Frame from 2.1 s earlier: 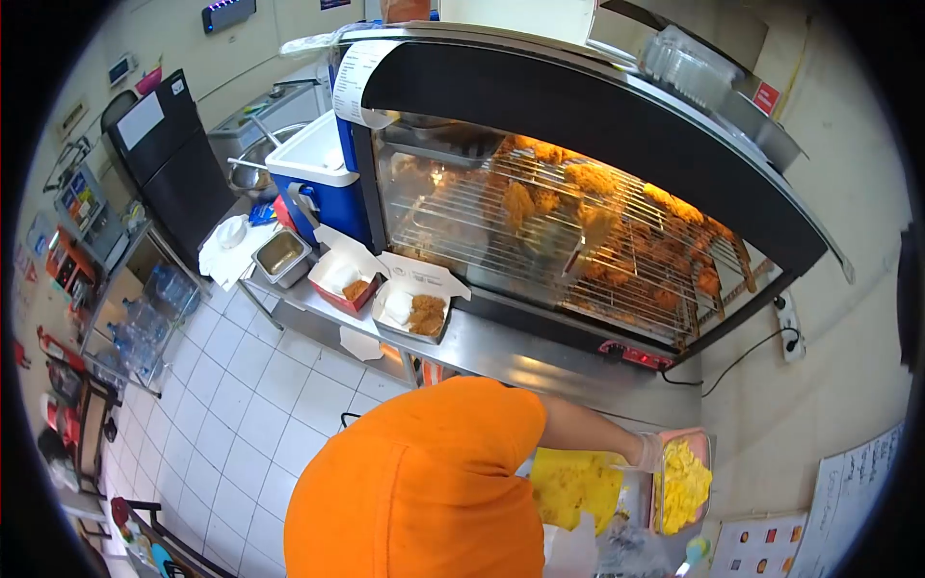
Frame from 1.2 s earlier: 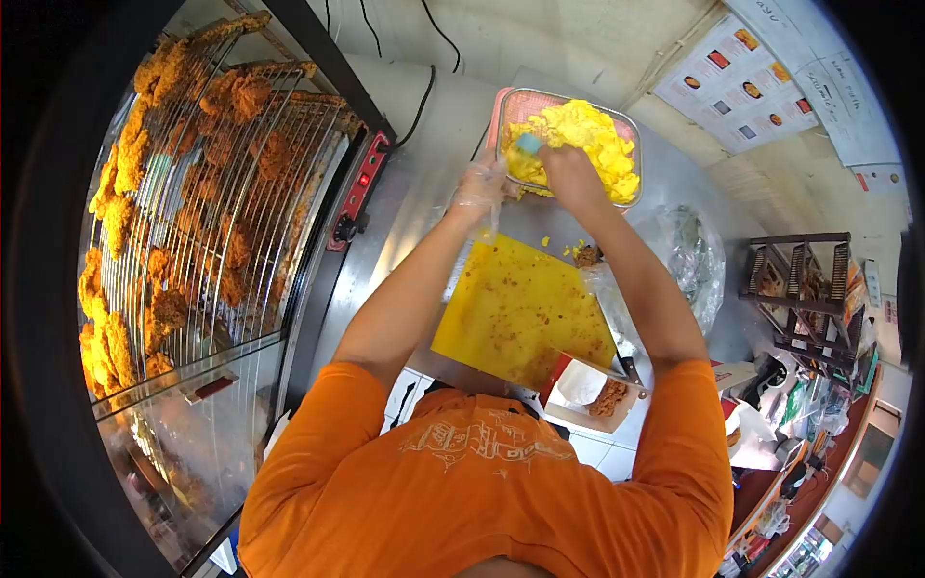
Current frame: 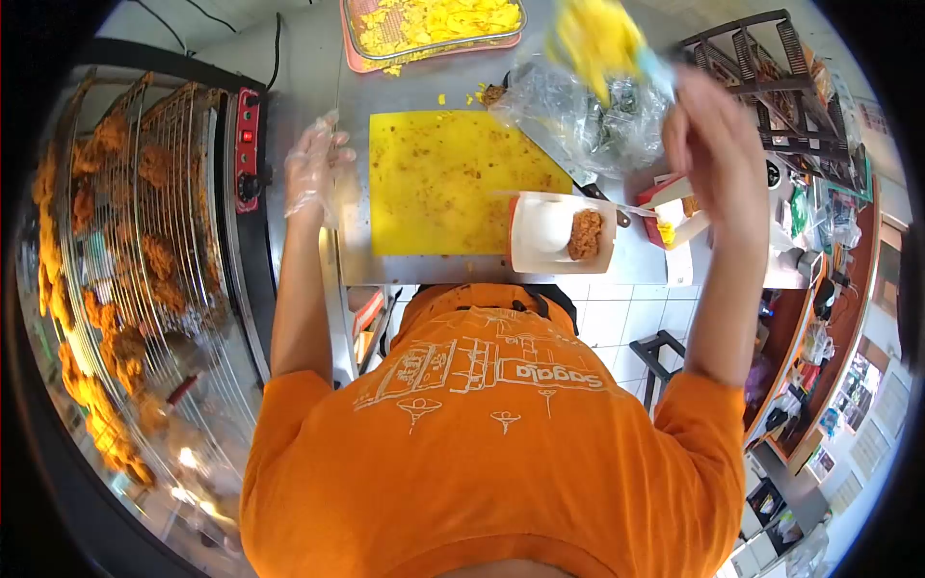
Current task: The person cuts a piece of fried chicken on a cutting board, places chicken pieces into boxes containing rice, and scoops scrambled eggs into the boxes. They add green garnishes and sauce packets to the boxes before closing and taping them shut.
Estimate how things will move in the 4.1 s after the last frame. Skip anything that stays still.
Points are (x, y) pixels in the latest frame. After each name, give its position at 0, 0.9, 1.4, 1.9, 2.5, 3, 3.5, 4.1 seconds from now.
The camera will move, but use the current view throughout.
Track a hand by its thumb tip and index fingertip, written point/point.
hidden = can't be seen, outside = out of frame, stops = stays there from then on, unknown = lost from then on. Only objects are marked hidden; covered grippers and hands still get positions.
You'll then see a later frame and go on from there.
light blue plastic scoop: (624, 52) (581, 243) outside hidden hidden (474, 26) stops
black meal box with rice and cut chicken: (324, 421) (324, 421) (324, 421) (324, 395) (341, 393) (393, 196) stops
white paper receipt: outside outside outside (259, 521) (300, 317) (419, 268) (416, 254) (416, 254)
clear plastic bag of green garnishes: (590, 116) (590, 116) (590, 116) (590, 116) (590, 116) (590, 116) (594, 96) (662, 223)
left hand: (326, 126)/(336, 118) (360, 428)/(350, 434) (338, 423)/(338, 425) (344, 413)/(346, 412) (339, 418)/(334, 414) (363, 237)/(353, 242) (338, 257)/(320, 252) (464, 303)/(392, 254)
right hand: (688, 88)/(669, 117) (605, 253)/(598, 234) outside (185, 309)/(161, 279) (329, 339)/(328, 319) (432, 283)/(456, 266) (592, 103)/(590, 93) (645, 187)/(633, 171)

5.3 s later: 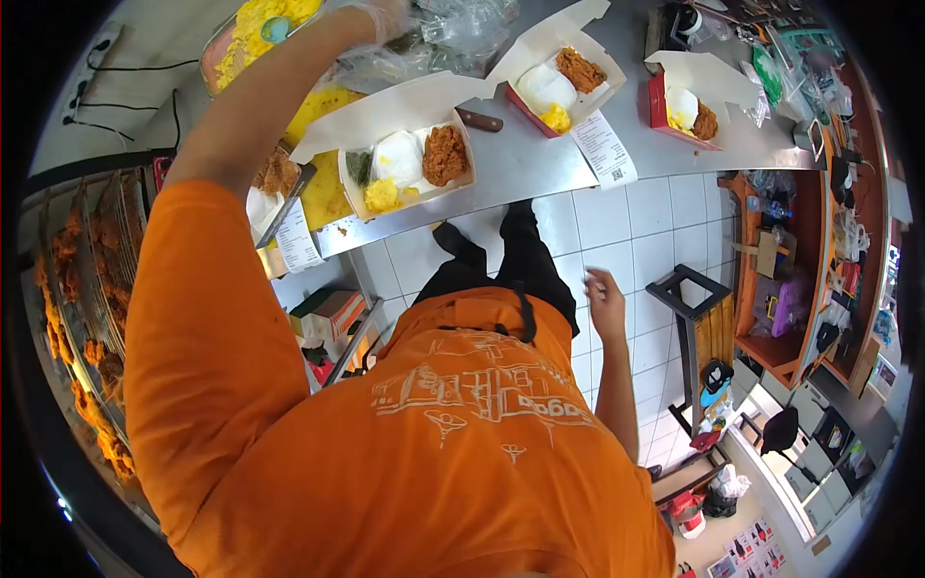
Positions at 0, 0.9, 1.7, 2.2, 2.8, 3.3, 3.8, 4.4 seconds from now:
clear plastic bag of green garnishes: (434, 35) (431, 28) (433, 27) (420, 19) (422, 31) (404, 30) stops
small green garnish packet: hidden (335, 27) (552, 66) stops
left hand: (407, 41)/(396, 30) (350, 48)/(350, 23) (373, 66)/(389, 50) (366, 16)/(369, 9) (402, 100)/(395, 86) (367, 80)/(364, 70) (419, 84)/(431, 74) (466, 0)/outside
right hand: (588, 285)/(588, 278) (587, 215)/(577, 197) (678, 166)/(717, 158) (644, 317)/(638, 315) (672, 264)/(670, 262) (698, 209)/(686, 207) (647, 166)/(652, 150) (660, 170)/(658, 136)

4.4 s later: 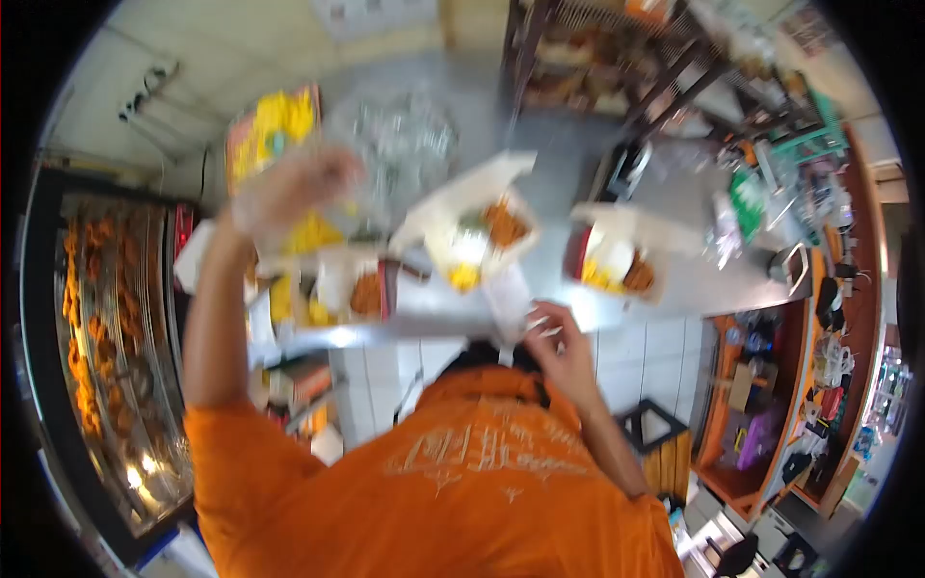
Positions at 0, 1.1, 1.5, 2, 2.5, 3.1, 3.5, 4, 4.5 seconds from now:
small green garnish packet: hidden (363, 238) (368, 237) (556, 224) (625, 281) stops
orange sauce packet: hidden hidden outside outside outside outside (474, 226) (478, 234) hidden
orange sauce packet: hidden hidden hidden hidden hidden outside outside (645, 147) (551, 262)
orange sauce packet: hidden hidden outside outside outside outside outside (714, 122) (615, 226)
left hand: (346, 197)/(361, 181) (354, 252)/(341, 245) (369, 250)/(359, 237) (576, 241)/(575, 218) outside outside (470, 203)/(461, 202) (474, 227)/(461, 203) (554, 251)/(552, 243)
right hand: (528, 340)/(538, 306) (605, 351)/(599, 347) (596, 331)/(594, 325) (664, 278)/(660, 264) (649, 6)/outside outside outside (738, 91)/(740, 82) (644, 232)/(654, 221)

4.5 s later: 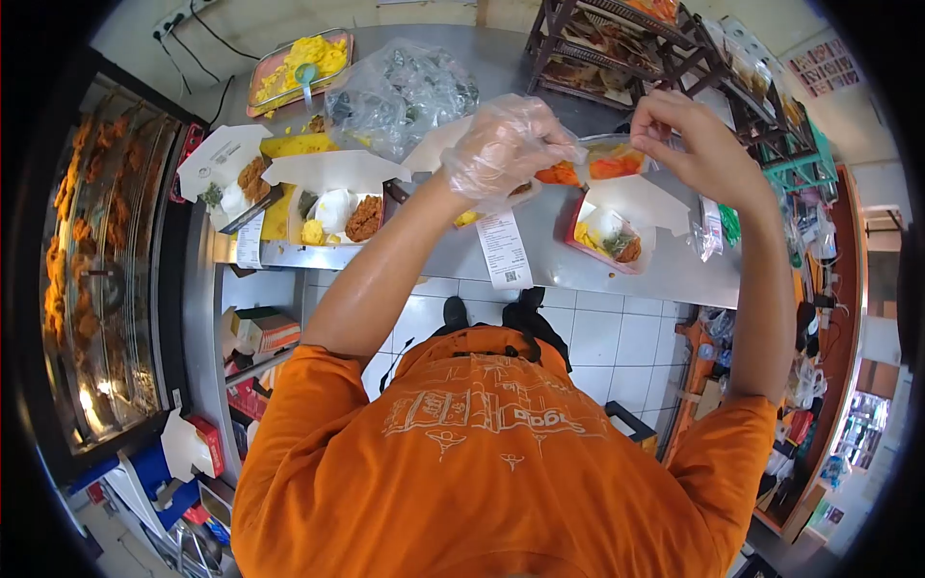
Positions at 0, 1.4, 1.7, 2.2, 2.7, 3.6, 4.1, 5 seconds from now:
orange sauce packet: (561, 168) (312, 202) stops
orange sauce packet: (616, 160) (613, 229) (613, 229) (613, 229) (613, 229) (613, 229) (613, 229) hidden
left hand: (565, 156)/(564, 149) (279, 200)/(274, 202) (343, 213)/(328, 211) (423, 429)/(423, 436) (322, 354)/(330, 355) (486, 288)/(497, 274) (610, 198)/(603, 168) (621, 253)/(621, 211)
right hand: (643, 143)/(652, 137) (730, 218)/(722, 227) (681, 133)/(688, 140) (695, 134)/(699, 137) (238, 159)/(225, 139) (518, 249)/(518, 246) (639, 234)/(652, 213) (639, 261)/(637, 229)

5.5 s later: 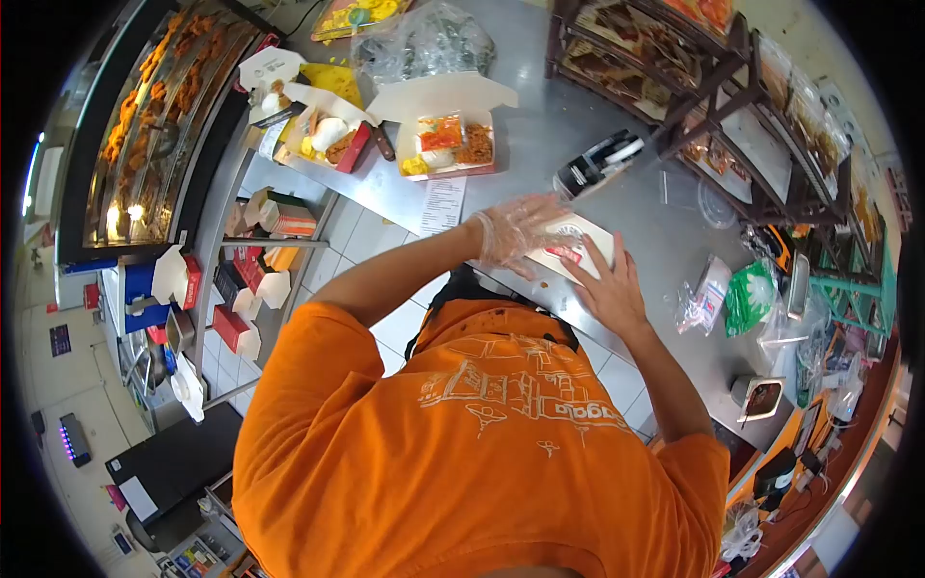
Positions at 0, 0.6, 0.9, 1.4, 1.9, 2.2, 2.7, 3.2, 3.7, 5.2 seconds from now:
red and white meal box: (447, 144) (446, 152) (459, 150) stops
red and white meal box: (569, 246) (606, 258) (606, 258) (606, 258) (606, 258) (606, 258) (606, 258) (613, 269) stops
left hand: (537, 268)/(571, 231) (427, 157)/(411, 141) (421, 123)/(416, 112) (432, 174)/(456, 133) (450, 163)/(473, 139) (562, 175)/(584, 159) (559, 210)/(589, 182) (584, 276)/(626, 282) (564, 180)/(585, 162) (279, 93)/(284, 85)
right hand: (582, 290)/(571, 263) (464, 142)/(503, 119) (486, 119)/(504, 134) (462, 186)/(469, 141) (507, 170)/(527, 147) (594, 167)/(585, 175) (627, 273)/(619, 276) (591, 295)/(585, 312) (597, 163)/(589, 175) (305, 122)/(315, 106)

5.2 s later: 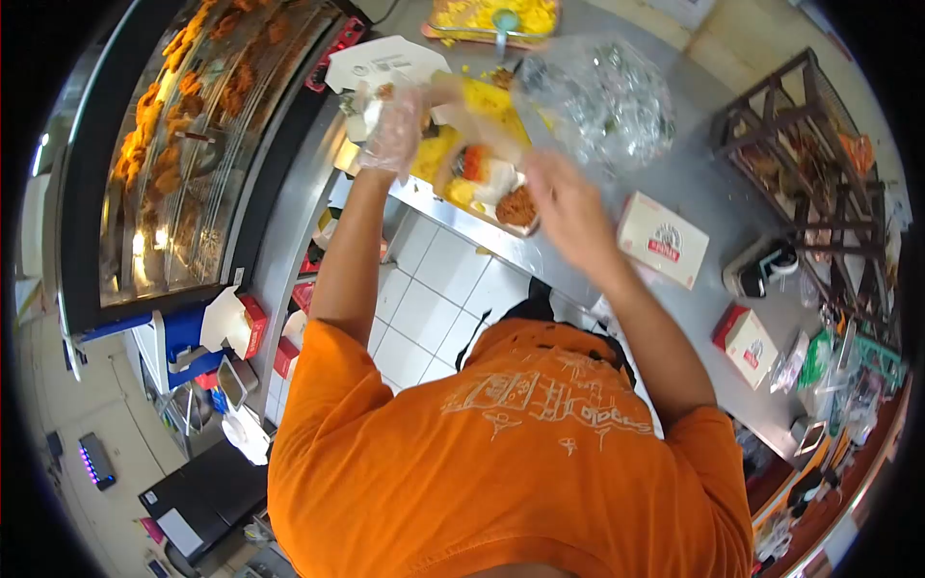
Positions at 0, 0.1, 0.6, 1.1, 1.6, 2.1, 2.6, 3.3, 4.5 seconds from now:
red and white meal box: (488, 185) (491, 185) (498, 193) (503, 202) (520, 200) (531, 192) (537, 195) (688, 246) (475, 136)
left hand: (442, 116)/(441, 102) (452, 152)/(452, 135) (467, 155)/(462, 162) (483, 207)/(477, 157) (488, 232)/(513, 192) (516, 223)/(517, 181) (532, 210)/(525, 168) (658, 273)/(690, 265) (319, 156)/(320, 150)
right hand: (534, 192)/(541, 167) (514, 221)/(520, 196) (538, 183)/(542, 189) (514, 227)/(537, 182) (524, 244)/(507, 204) (778, 284)/(764, 282) (745, 289)/(738, 290) (672, 277)/(667, 292) (364, 134)/(369, 129)

